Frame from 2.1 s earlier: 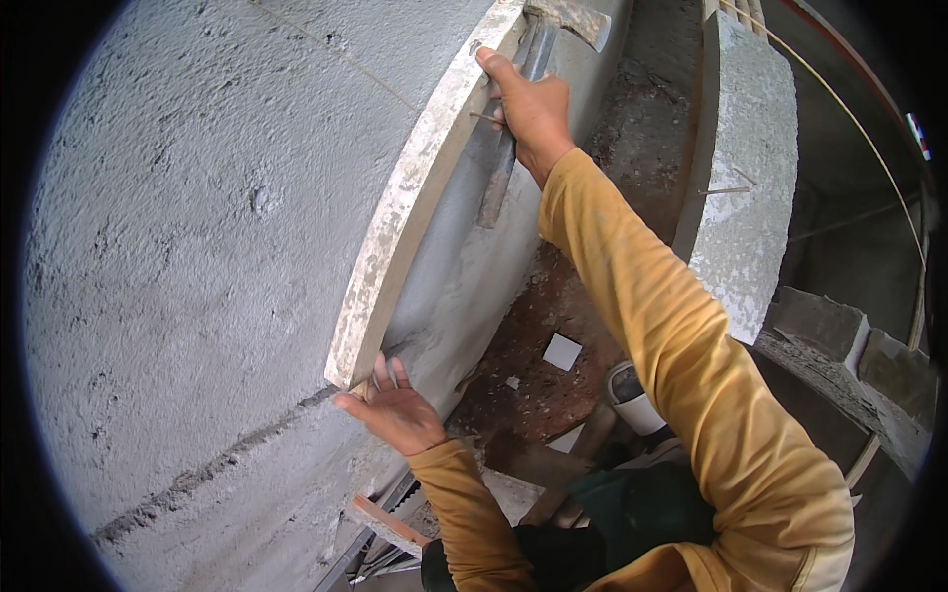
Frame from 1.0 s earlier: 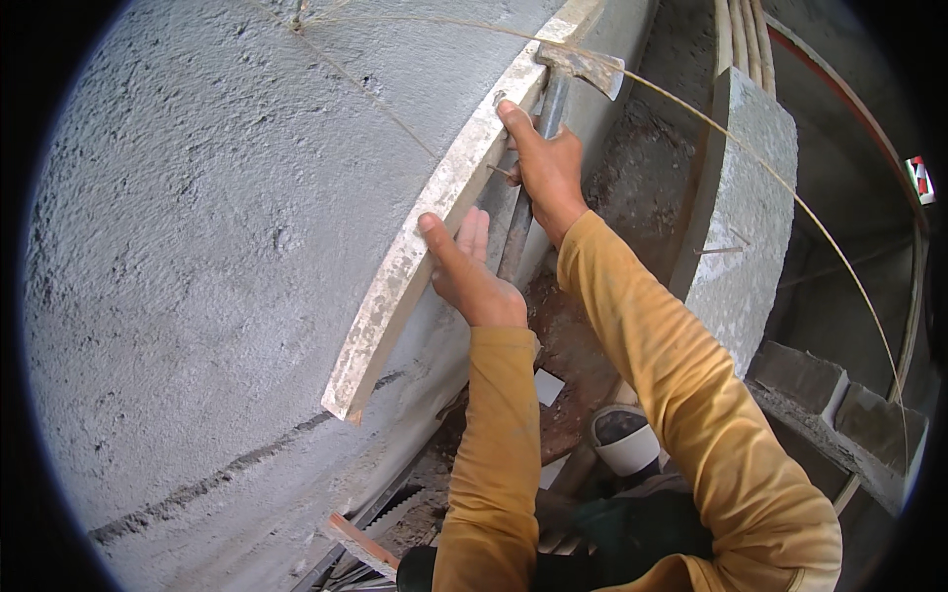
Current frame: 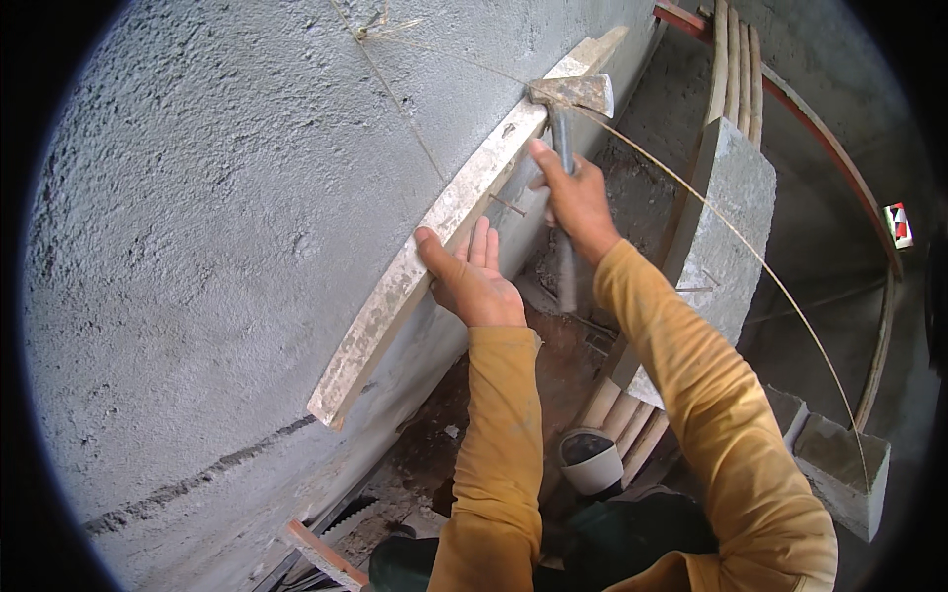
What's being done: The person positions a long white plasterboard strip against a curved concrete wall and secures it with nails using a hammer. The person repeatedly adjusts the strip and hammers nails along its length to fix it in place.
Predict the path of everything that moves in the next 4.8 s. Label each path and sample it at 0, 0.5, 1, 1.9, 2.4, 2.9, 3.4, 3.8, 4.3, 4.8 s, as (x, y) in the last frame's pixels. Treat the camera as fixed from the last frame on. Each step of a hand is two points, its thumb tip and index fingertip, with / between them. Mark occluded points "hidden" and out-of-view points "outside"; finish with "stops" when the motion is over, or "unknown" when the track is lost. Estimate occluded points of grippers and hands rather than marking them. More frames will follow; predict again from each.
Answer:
hatchet with metal handle: (561, 142) (610, 182) (568, 280) (572, 224) (543, 168) (543, 166) (610, 178) (575, 283) (546, 289) (508, 272)
left hand: (418, 230)/(433, 235) (418, 232)/(427, 239) (417, 232)/(424, 237) (416, 231)/(415, 239) (443, 257)/(450, 251) (428, 268)/(463, 225) (433, 252)/(466, 214) (420, 249)/(464, 200) stops
right hand: (534, 146)/(538, 171) (622, 192)/(633, 178) (530, 275)/(531, 299) (533, 224)/(533, 244) (500, 172)/(511, 187) (502, 168)/(511, 185) (582, 189)/(595, 210) (553, 301)/(528, 308) (526, 298)/(479, 312) (495, 294)/(468, 320)

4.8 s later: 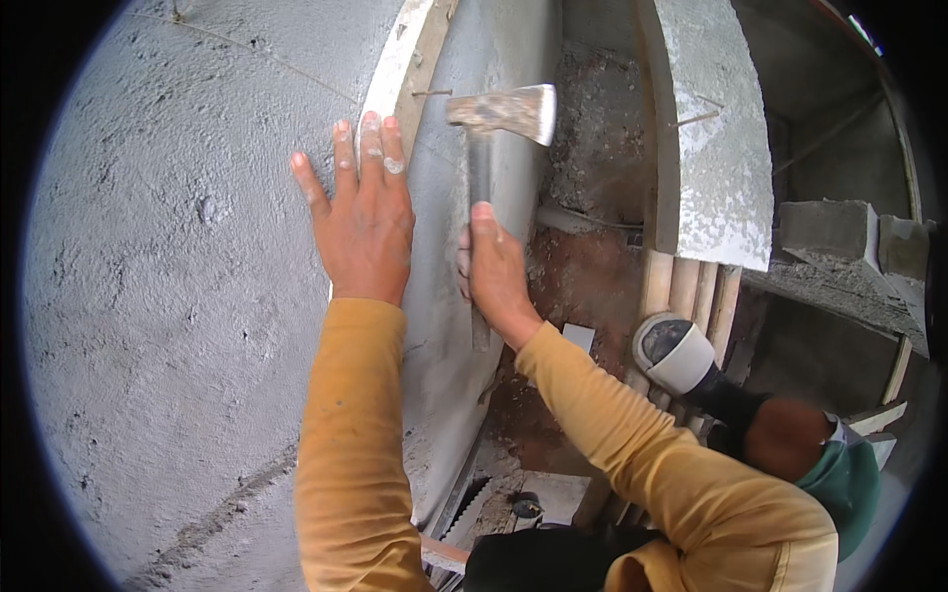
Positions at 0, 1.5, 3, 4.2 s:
hatchet with metal handle: (481, 172) (606, 184) (506, 126) (522, 65)
right hand: (477, 200)/(464, 242) (488, 182)/(464, 224) (504, 153)/(499, 195) (518, 104)/(537, 131)

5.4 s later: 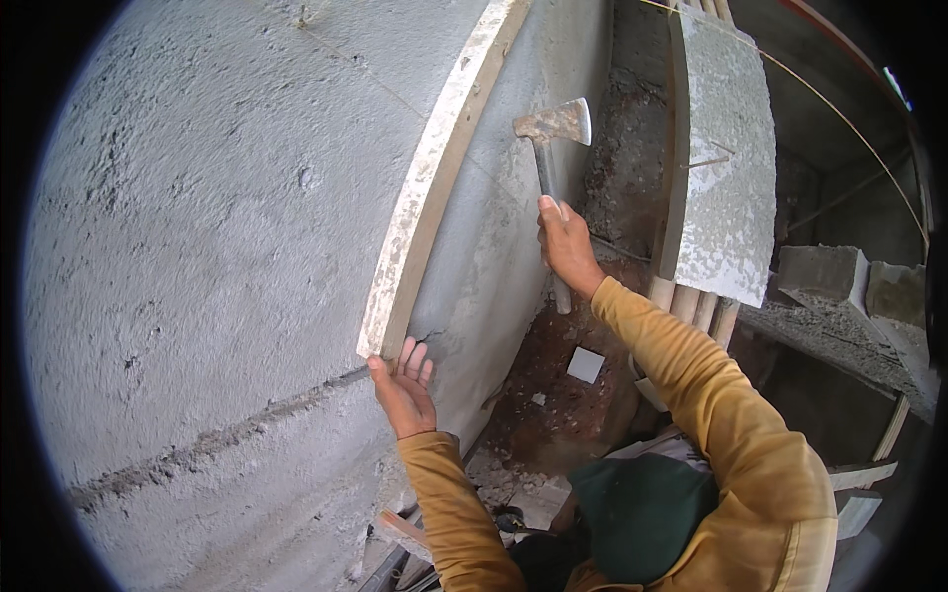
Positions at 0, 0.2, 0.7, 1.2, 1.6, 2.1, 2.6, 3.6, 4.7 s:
hatchet with metal handle: (547, 175) (544, 176) (546, 194) (565, 224) (574, 229) (727, 146) (729, 115) (523, 194) (554, 175)
steel nail: (721, 147) (721, 147) (721, 147) (721, 147) (721, 147) (721, 147) (667, 164) (495, 233) (470, 191)
left hand: (364, 359)/(386, 342) (365, 357)/(384, 338) (361, 367)/(392, 341) (366, 363)/(383, 341) (366, 364)/(377, 341) (377, 382)/(407, 356) (417, 376)/(414, 376) (473, 245)/(478, 239) (455, 184)/(470, 182)
right hand: (543, 201)/(546, 225) (542, 203)/(546, 228) (551, 224)/(558, 249) (571, 257)/(579, 276) (577, 260)/(582, 279) (731, 177)/(740, 183) (734, 143)/(749, 139) (523, 237)/(524, 231) (524, 206)/(529, 216)

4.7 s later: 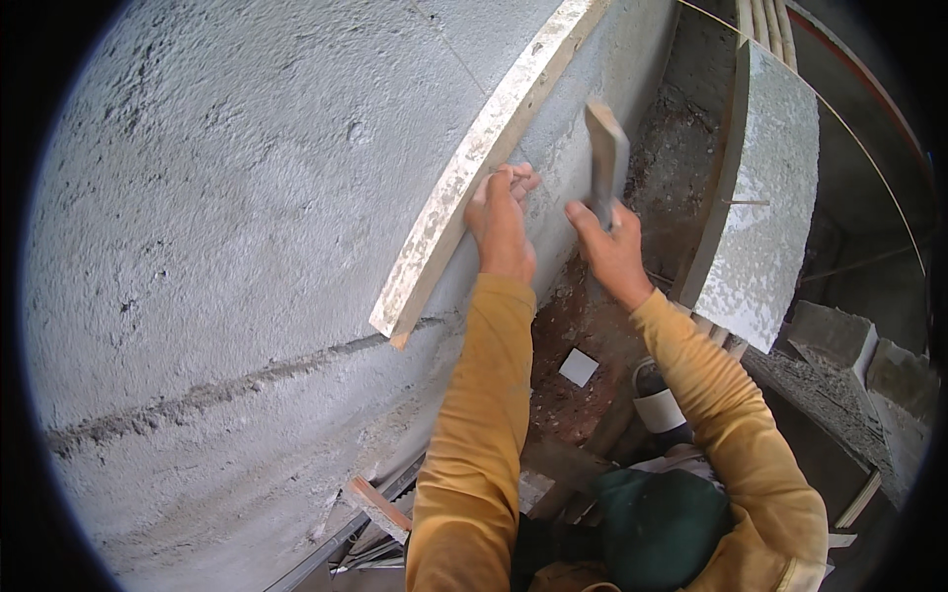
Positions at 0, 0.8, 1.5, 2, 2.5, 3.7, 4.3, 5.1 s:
hatchet with metal handle: (604, 181) (558, 230) (552, 185) (622, 135) (551, 232) (526, 213) (558, 233) (601, 249)
steel nail: (518, 179) (513, 174) (501, 164) stops
left hand: (503, 168)/(518, 169) (497, 164)/(511, 165) (453, 266)/(455, 196) (441, 244)/(458, 181) stops
right hand: (569, 206)/(570, 216) (534, 258)/(540, 278) (533, 211)/(545, 233) (619, 166)/(638, 173) (545, 255)/(516, 278) (530, 237)/(506, 266) (547, 254)/(515, 271) (579, 258)/(539, 268)

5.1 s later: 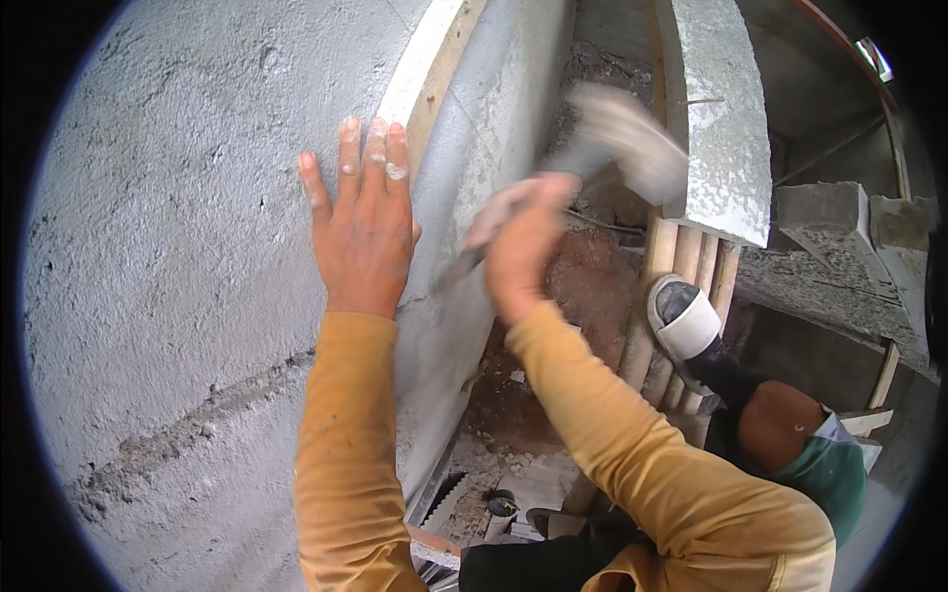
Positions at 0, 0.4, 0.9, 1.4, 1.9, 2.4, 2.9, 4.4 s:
hatchet with metal handle: (575, 166) (547, 165) (461, 165) (547, 125) (523, 198) (681, 370) (889, 410) outside
long white wooden strip: (422, 71) (421, 72) (420, 69) (433, 57) stops
left hand: (391, 216)/(397, 130) (391, 215)/(398, 129) (393, 213)/(396, 126) (405, 192)/(393, 128) (440, 221)/(402, 152) unknown
right hand: (553, 181)/(510, 207) (517, 175)/(488, 216) (472, 186)/(453, 229) (544, 145)/(528, 190) (496, 207)/(500, 242) (665, 444)/(666, 461) unknown

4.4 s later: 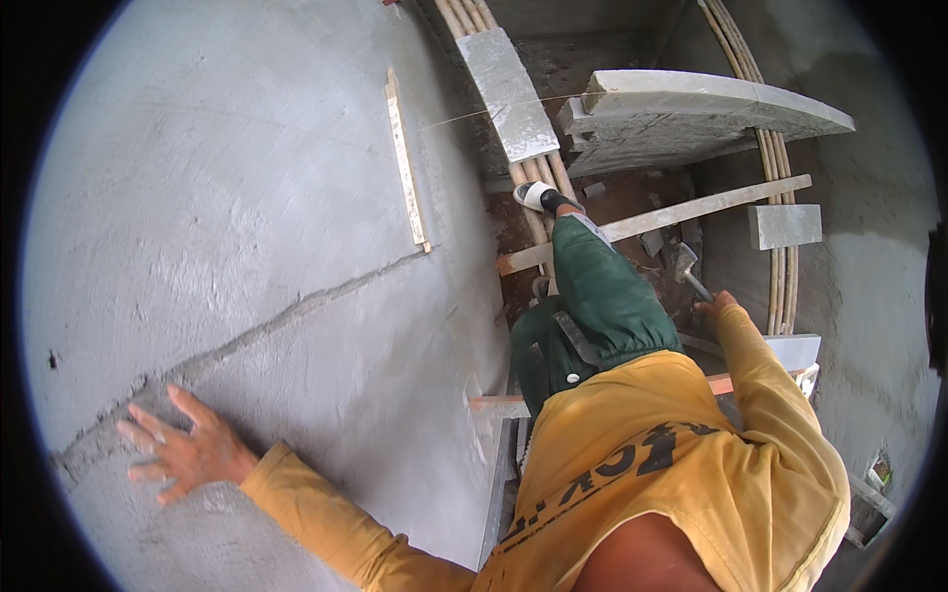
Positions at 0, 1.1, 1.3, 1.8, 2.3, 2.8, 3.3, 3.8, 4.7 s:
hatchet with metal handle: (695, 281) (696, 303) (701, 308) (703, 313) (696, 381) (704, 372) (722, 378) (696, 396) (703, 396)
left hand: (169, 389)/(137, 414) (168, 378)/(142, 398) (165, 379)/(142, 399) (161, 387)/(139, 406) (162, 388)/(132, 404) (161, 372)/(132, 393) (171, 367)/(137, 379) (170, 372)/(145, 390) (164, 357)/(138, 374)
right hand: (695, 307)/(710, 305) (693, 329)/(707, 325) (697, 335)/(712, 331) (697, 342)/(710, 342) (686, 403)/(694, 409) (695, 397)/(704, 400) (712, 401)/(720, 404) (684, 415)/(689, 419) (690, 416)/(694, 418)

